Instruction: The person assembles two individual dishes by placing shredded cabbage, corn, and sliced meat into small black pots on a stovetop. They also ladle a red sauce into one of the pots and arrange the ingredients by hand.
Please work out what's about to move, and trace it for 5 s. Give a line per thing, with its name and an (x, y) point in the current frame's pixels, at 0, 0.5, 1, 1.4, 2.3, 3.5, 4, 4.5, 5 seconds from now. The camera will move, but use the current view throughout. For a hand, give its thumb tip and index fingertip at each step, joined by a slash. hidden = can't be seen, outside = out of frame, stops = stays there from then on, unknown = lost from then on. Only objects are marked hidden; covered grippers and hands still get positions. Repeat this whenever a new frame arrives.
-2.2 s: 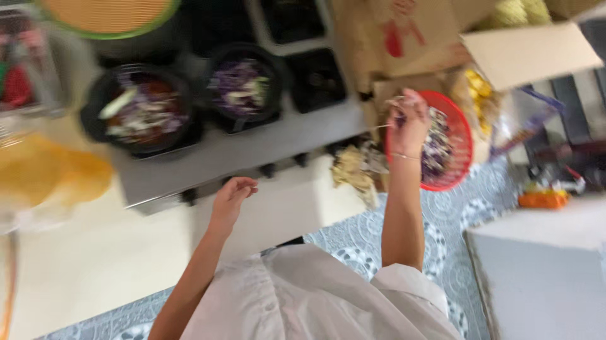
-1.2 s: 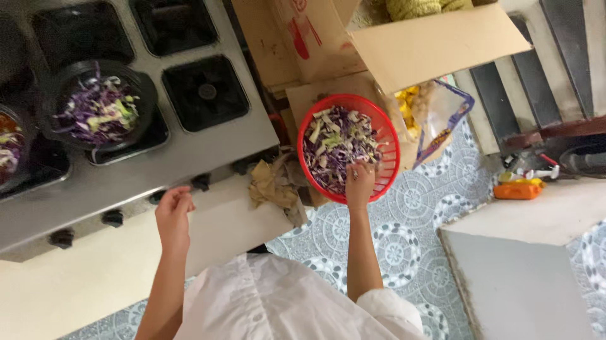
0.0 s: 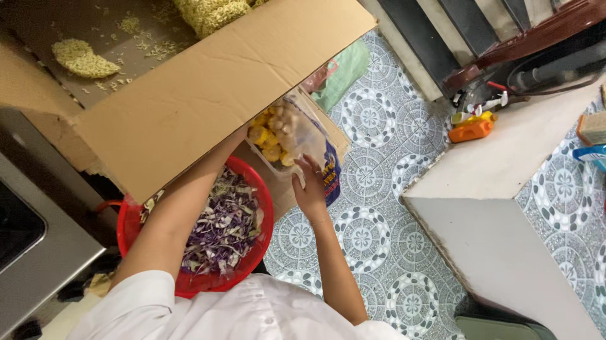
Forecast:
yellow corn cob piece: hidden (245, 144) outside outside outside stops
clear and blue plastic food bag: (311, 151) (290, 139) (290, 139) (290, 139) (290, 139) (289, 150) (294, 144) (310, 142) (290, 137)
left hand: (253, 88)/(243, 77) (246, 143)/(231, 126) outside outside outside (280, 166)/(270, 175) (282, 177)/(275, 183) (318, 190)/(309, 193) (295, 174)/(290, 179)
right hand: (295, 174)/(297, 159) (272, 173)/(272, 158) (41, 269)/(40, 248) outside outside (304, 160)/(303, 149) (276, 150)/(274, 143) (282, 120)/(275, 101) (267, 121)/(266, 110)

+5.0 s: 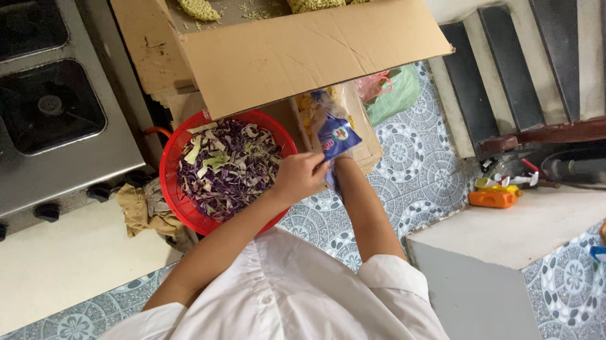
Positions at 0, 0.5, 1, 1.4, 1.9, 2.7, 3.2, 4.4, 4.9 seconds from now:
clear and blue plastic food bag: (333, 130) (326, 138) (320, 129) stops
handful of small beige fish balls: hidden hidden (256, 181) outside outside outside outside hidden hidden
left hand: (329, 163)/(321, 166) (305, 145)/(301, 147) (259, 160)/(260, 142) (85, 215)/(87, 200) (16, 259)/(18, 245) (13, 273)/(14, 257) outside outside (167, 244)/(177, 237)
right hand: (313, 113)/(315, 104) (331, 114)/(321, 120) (279, 155)/(278, 147) outside outside outside outside (63, 119)/(48, 121) (362, 172)/(353, 163)

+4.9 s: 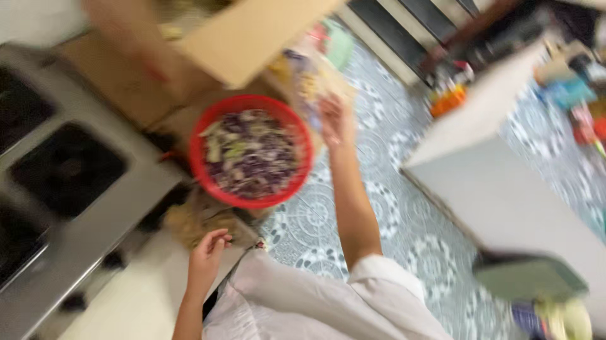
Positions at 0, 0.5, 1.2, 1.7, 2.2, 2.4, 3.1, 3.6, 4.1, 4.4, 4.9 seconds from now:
clear and blue plastic food bag: (310, 85) (296, 99) (274, 78) stops
left hand: (221, 241)/(225, 233) (245, 230)/(247, 223) (158, 304)/(153, 298) outside outside outside outside outside outside outside outside
right hand: (341, 96)/(331, 93) (313, 80)/(308, 70) (128, 248)/(120, 253) outside outside outside outside outside outside outside outside

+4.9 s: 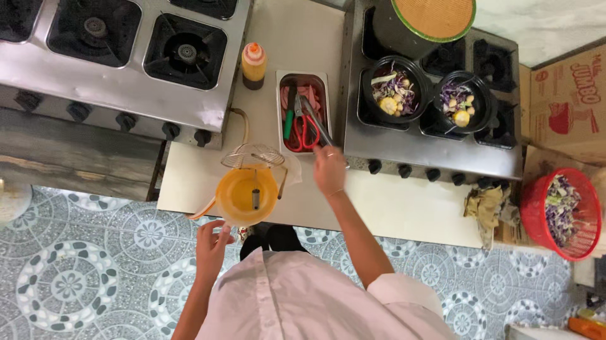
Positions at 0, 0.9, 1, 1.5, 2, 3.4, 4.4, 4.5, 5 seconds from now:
long metal tongs: (318, 127) (362, 152) (369, 163) (390, 174) (372, 145) (341, 149) (415, 183) (416, 184) (397, 169)
red-handled scissors: (304, 129) (304, 129) (304, 129) (289, 121) (323, 116) (161, 169) stops
green-handled knife: (289, 115) (289, 115) (282, 102) (294, 105) (309, 109) (143, 161) (150, 158) stops
metal pot gripper: hidden hidden hidden hidden hidden (315, 129) (290, 116) (300, 126) (333, 191)
left hand: (225, 228)/(224, 224) (302, 134)/(300, 134) (288, 127)/(282, 121) (274, 130)/(256, 116) (317, 132)/(309, 128) (138, 165)/(131, 165) (303, 130)/(289, 126) (312, 147)/(293, 139) (327, 210)/(322, 194)
right hand: (318, 160)/(317, 147) (357, 186)/(361, 177) (362, 195)/(363, 185) (376, 208)/(374, 196) (370, 182)/(367, 171) (339, 191)/(338, 181) (394, 218)/(390, 204) (395, 219)/(391, 204) (383, 206)/(381, 191)

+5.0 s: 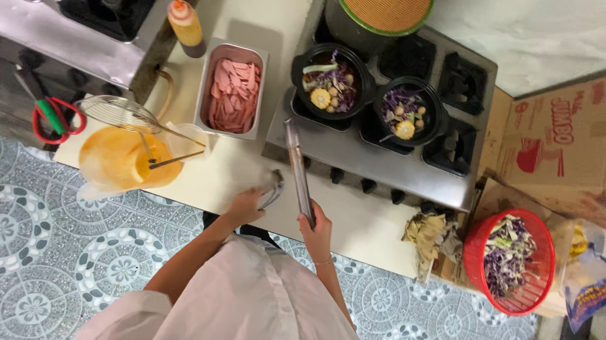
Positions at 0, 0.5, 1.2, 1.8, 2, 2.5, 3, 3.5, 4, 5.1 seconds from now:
steel pan of sliced sausage: (232, 90) (232, 90) (237, 100) (234, 118) stops
long metal tongs: (299, 173) (247, 147) (226, 137) (237, 161) (226, 160) (235, 169) (234, 167) (229, 169) (223, 156) (269, 135)
metal pot gripper: (271, 191) (273, 205) stops
handful of pink sausage slices: hidden hidden hidden hidden hidden hidden hidden (249, 116) (257, 151) (352, 104)
left hand: (263, 210)/(262, 192) (254, 185)/(264, 179) (228, 172)/(225, 168) (228, 200)/(228, 196) (223, 194)/(221, 190) (227, 202)/(225, 201) (228, 201)/(224, 197) (220, 204)/(218, 198) (231, 180)/(234, 174) (280, 171)/(279, 163)
right hand: (301, 215)/(304, 199) (257, 190)/(264, 171) (249, 158)/(247, 148) (238, 121)/(239, 90) (245, 117)/(239, 95) (242, 134)/(236, 100) (243, 117)/(248, 101) (242, 125)/(237, 109) (268, 162)/(269, 141) (367, 94)/(367, 87)

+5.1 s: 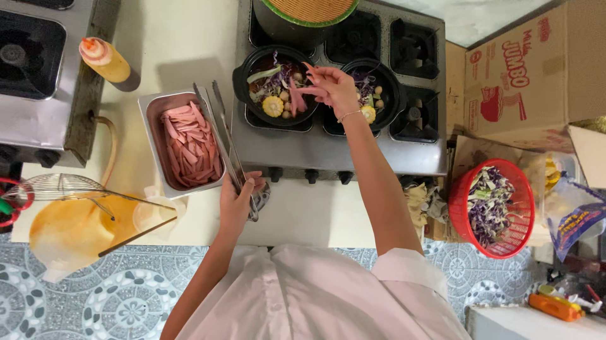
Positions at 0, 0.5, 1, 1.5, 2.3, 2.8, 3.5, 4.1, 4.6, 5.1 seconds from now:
long metal tongs: (227, 146) (217, 152) (243, 155) (254, 157) (252, 159) (252, 160) (243, 157) (187, 168) (200, 149) (213, 143)
handful of pink sausage slices: (305, 91) (315, 85) (369, 98) (382, 105) (379, 99) (360, 108) (357, 97) stops
left hand: (250, 180)/(246, 171) (241, 183)/(239, 176) (259, 189)/(257, 186) (268, 192)/(266, 187) (266, 193)/(264, 189) (267, 194)/(264, 189) (259, 193)/(256, 187) (211, 202)/(204, 204) (214, 187)/(206, 174) (92, 250)/(71, 242)
right hand: (316, 77)/(316, 69) (324, 78)/(324, 69) (370, 101)/(374, 83) (383, 100)/(384, 83) (376, 102)/(376, 96) (363, 105)/(371, 103) (360, 111)/(365, 108) (224, 183)/(226, 189) (216, 162)/(209, 168) (204, 151)/(206, 149)

